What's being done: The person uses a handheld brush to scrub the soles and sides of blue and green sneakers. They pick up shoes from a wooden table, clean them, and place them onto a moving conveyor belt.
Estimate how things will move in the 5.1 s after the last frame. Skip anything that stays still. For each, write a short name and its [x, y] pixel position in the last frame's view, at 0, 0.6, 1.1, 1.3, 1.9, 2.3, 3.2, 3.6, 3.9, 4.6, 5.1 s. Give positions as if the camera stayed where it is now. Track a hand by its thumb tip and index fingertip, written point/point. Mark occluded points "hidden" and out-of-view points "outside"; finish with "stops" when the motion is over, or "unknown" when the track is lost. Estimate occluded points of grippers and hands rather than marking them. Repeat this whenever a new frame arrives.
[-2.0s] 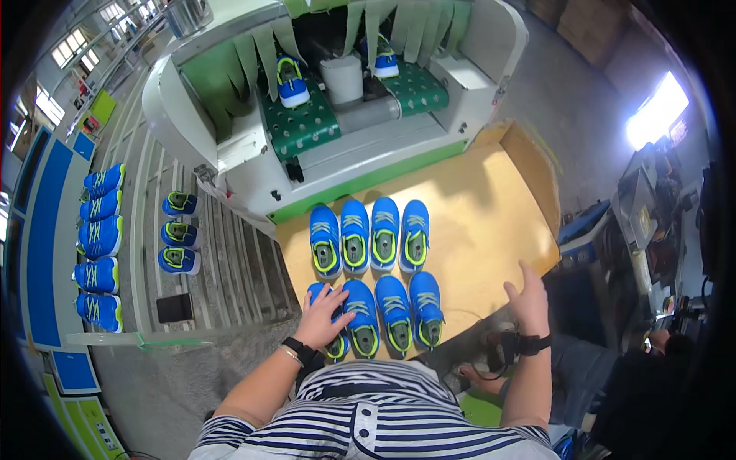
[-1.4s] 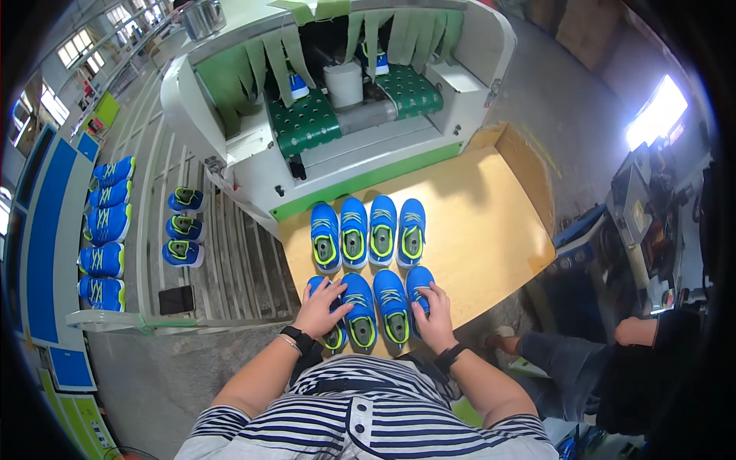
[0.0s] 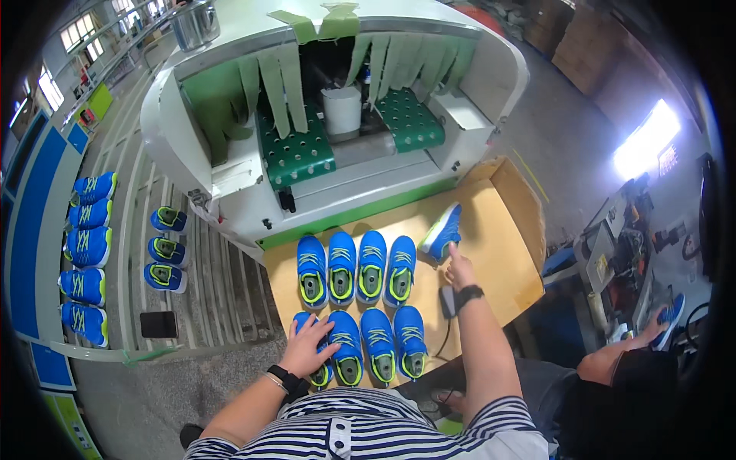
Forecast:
blue and green sneaker: [442, 231] [414, 209] [287, 170] [276, 135] [277, 115] [277, 115] [277, 115] [277, 115] [277, 115] hidden hidden
blue and green sneaker: [400, 270] [400, 270] [400, 266] [398, 264] [393, 98] [379, 90] [379, 90] [379, 90] [379, 90] hidden hidden
blue and green sneaker: hidden hidden hidden hidden [564, 260] [564, 260] [387, 232] [296, 204] [295, 137] [294, 126] [294, 126]
blue and green sneaker: [370, 266] [370, 266] [370, 266] [370, 266] [370, 266] [370, 266] [370, 266] [367, 263] [380, 258] [395, 104] [380, 91]
left hand: [337, 348]/[330, 324] [353, 316]/[333, 270] [326, 207]/[282, 170] [309, 153]/[266, 130] [353, 349]/[351, 324] [351, 347]/[348, 324] [365, 313]/[337, 264] [335, 241]/[290, 203] [324, 157]/[277, 139] [355, 328]/[345, 298] [349, 340]/[342, 318]
right hand: [446, 244]/[446, 254] [412, 236]/[436, 219] [386, 287]/[412, 256] [392, 282]/[417, 253] [397, 138]/[404, 100] [397, 270]/[404, 245] [393, 237]/[415, 226] [358, 282]/[378, 248] [383, 269]/[402, 238] [405, 153]/[408, 115] [410, 348]/[414, 316]

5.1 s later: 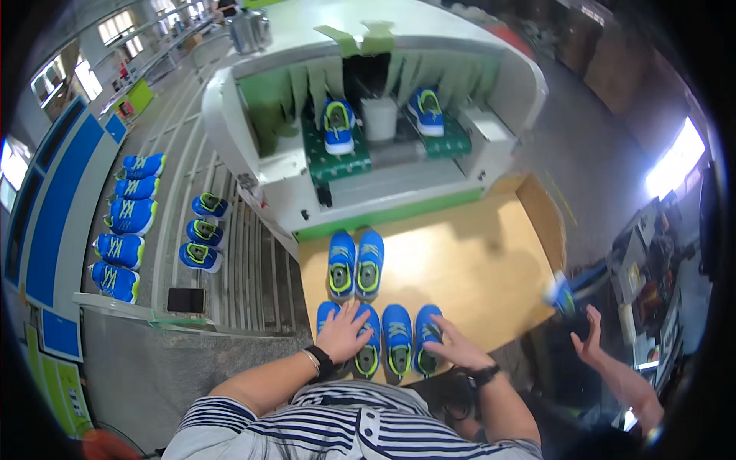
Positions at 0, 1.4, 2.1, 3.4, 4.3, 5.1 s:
blue and green sneaker: [561, 294] [445, 235] [408, 267] [408, 267] [408, 267] [430, 104]
blue and green sneaker: hidden hidden hidden [480, 220] [356, 200] [329, 122]
left hand: [370, 333]/[366, 312] [374, 337]/[370, 314] [373, 333]/[370, 312] [367, 339]/[370, 319] [370, 211]/[345, 180] [347, 142]/[315, 122]
right hand: [428, 346]/[435, 317] [448, 247]/[458, 228] [419, 330]/[424, 304] [463, 250]/[479, 226] [413, 264]/[439, 243] [434, 138]/[458, 106]

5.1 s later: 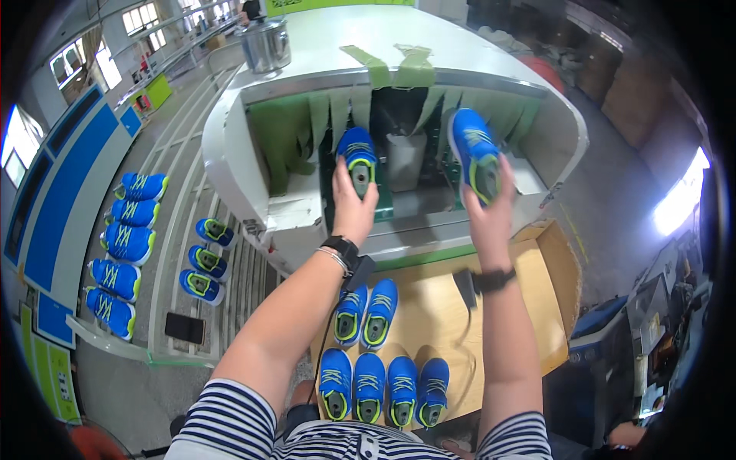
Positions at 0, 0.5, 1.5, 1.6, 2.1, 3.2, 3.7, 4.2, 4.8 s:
blue and green sneaker: [475, 155] [458, 148] [458, 148] [458, 148] [458, 148] hidden hidden hidden hidden
blue and green sneaker: hidden [580, 405] [505, 284] [512, 288] [484, 322] [368, 176] stops
blue and green sneaker: [432, 391] [432, 391] [432, 391] [432, 391] [432, 391] [489, 169] [461, 161] stops
blue and green sneaker: hidden hidden hidden hidden hidden [615, 354] [615, 354] [478, 283] [474, 340]
left hand: [375, 183]/[342, 157] [388, 355]/[384, 319] [384, 394]/[386, 369] [384, 394]/[387, 369] [441, 365]/[432, 311] [389, 206]/[348, 170] [381, 343]/[377, 301] [362, 378]/[360, 340] [368, 376]/[367, 346]
right hand: [473, 192]/[503, 160] [437, 329]/[440, 302] [483, 300]/[514, 282] [489, 301]/[523, 288] [471, 343]/[485, 326] [487, 191]/[512, 158] [443, 342]/[456, 314] [445, 301]/[473, 274] [465, 346]/[489, 328]

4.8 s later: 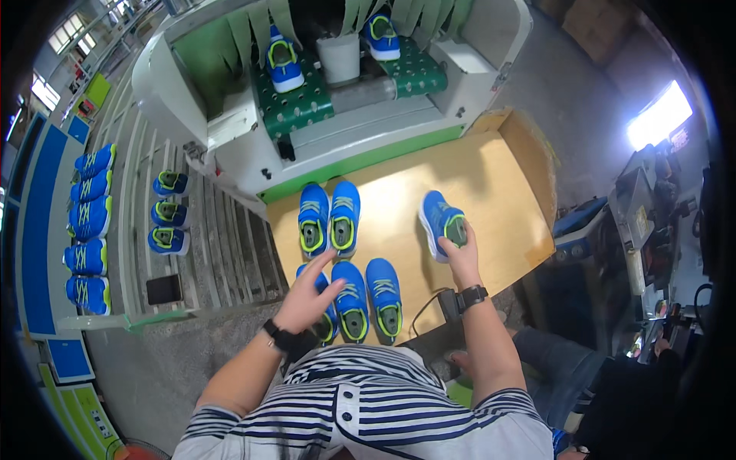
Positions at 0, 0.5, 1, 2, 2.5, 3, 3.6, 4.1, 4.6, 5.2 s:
blue and green sneaker: [443, 224] [303, 133] [292, 84] [284, 65] [284, 65] [284, 65] [284, 65] hidden hidden hidden
blue and green sneaker: [384, 299] [385, 290] [426, 160] [367, 31] [367, 31] [367, 31] [367, 31] [367, 31] [367, 31] hidden
blue and green sneaker: hidden hidden hidden [430, 167] [420, 206] [430, 231] [364, 33] stops
blue and green sneaker: hidden hidden hidden hidden hidden hidden hidden [490, 185] [490, 185] [422, 171]
left hand: [341, 284]/[333, 252] [344, 161]/[301, 126] [318, 89]/[273, 80] [361, 303]/[342, 262] [365, 303]/[345, 263] [361, 301]/[342, 264] [365, 298]/[348, 267] [365, 295]/[351, 264] [361, 298]/[348, 267] [357, 299]/[346, 269]
right hand: [439, 239]/[461, 218] [382, 325]/[393, 279] [457, 172]/[461, 150] [414, 275]/[423, 252] [439, 197]/[440, 193] [414, 228]/[449, 212] [394, 313]/[398, 271] [396, 327]/[397, 279] [421, 254]/[437, 224] [449, 185]/[463, 178]

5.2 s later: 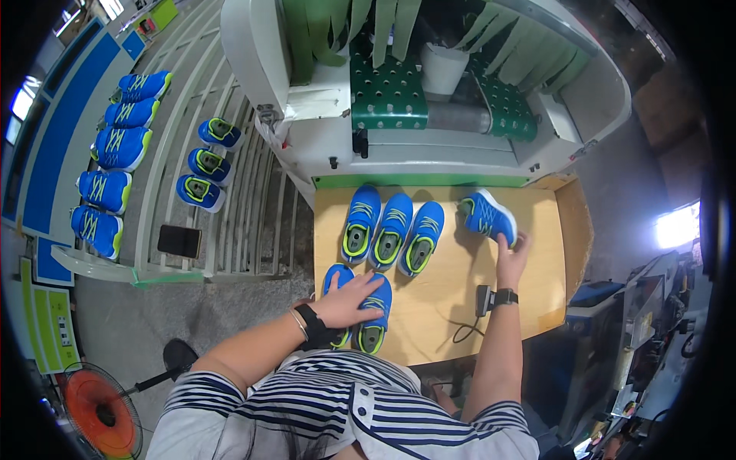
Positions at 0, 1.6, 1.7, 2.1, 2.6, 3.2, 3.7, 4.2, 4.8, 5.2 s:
blue and green sneaker: [489, 216] [396, 51] [396, 51] [396, 51] [396, 51] [396, 51] hidden hidden hidden hidden
blue and green sneaker: hidden hidden hidden [559, 398] [559, 398] [525, 209] [460, 253] [421, 154] [390, 65] [390, 65]
blue and green sneaker: [391, 230] [391, 230] [391, 230] [391, 230] [391, 230] [391, 230] [391, 230] [401, 230] [529, 111] [503, 73]
left hand: [381, 314]/[379, 280] [389, 320]/[388, 287] [389, 319]/[388, 286] [392, 315]/[391, 282] [387, 317]/[386, 284] [388, 325]/[388, 291] [393, 308]/[394, 275] [414, 178]/[390, 121] [418, 191]/[404, 143] [371, 326]/[377, 295]
right hand: [501, 234]/[516, 232] [455, 189]/[470, 157] [436, 231]/[447, 200] [411, 335]/[424, 310] [425, 315]/[439, 297] [521, 212]/[517, 223] [450, 278]/[474, 266] [376, 254]/[413, 226] [527, 138]/[556, 117] [492, 172]/[520, 160]

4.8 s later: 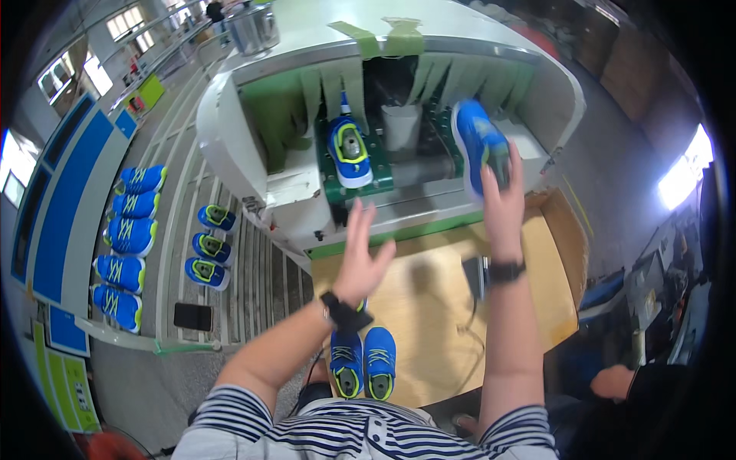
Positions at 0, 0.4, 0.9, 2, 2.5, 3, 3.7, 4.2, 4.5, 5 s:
blue and green sneaker: [480, 147] [450, 118] [450, 118] [450, 118] [450, 118] hidden hidden hidden hidden hidden
blue and green sneaker: hidden [490, 257] [474, 284] [436, 285] [456, 327] [459, 123] [448, 116] stops
blue and green sneaker: [357, 285] [357, 285] [357, 285] [329, 295] [362, 147] [353, 134] stops
blue and green sneaker: hidden hidden hidden hidden hidden [584, 378] [584, 378] [508, 243] [470, 270] [269, 361]
left hand: [395, 248]/[374, 208] [381, 376]/[381, 347] [384, 371]/[382, 341] [329, 326]/[309, 286] [384, 170]/[347, 143] [392, 309]/[386, 275] [380, 362]/[376, 341] [389, 363]/[383, 342] [391, 359]/[384, 340] [370, 330]/[330, 293]
right hand: [485, 173]/[509, 143] [469, 210]/[493, 191] [479, 305]/[497, 283] [440, 300]/[456, 269] [453, 348]/[478, 322] [458, 153]/[481, 120] [441, 344]/[452, 325] [499, 230]/[526, 222] [479, 278]/[494, 250] [381, 368]/[394, 304]

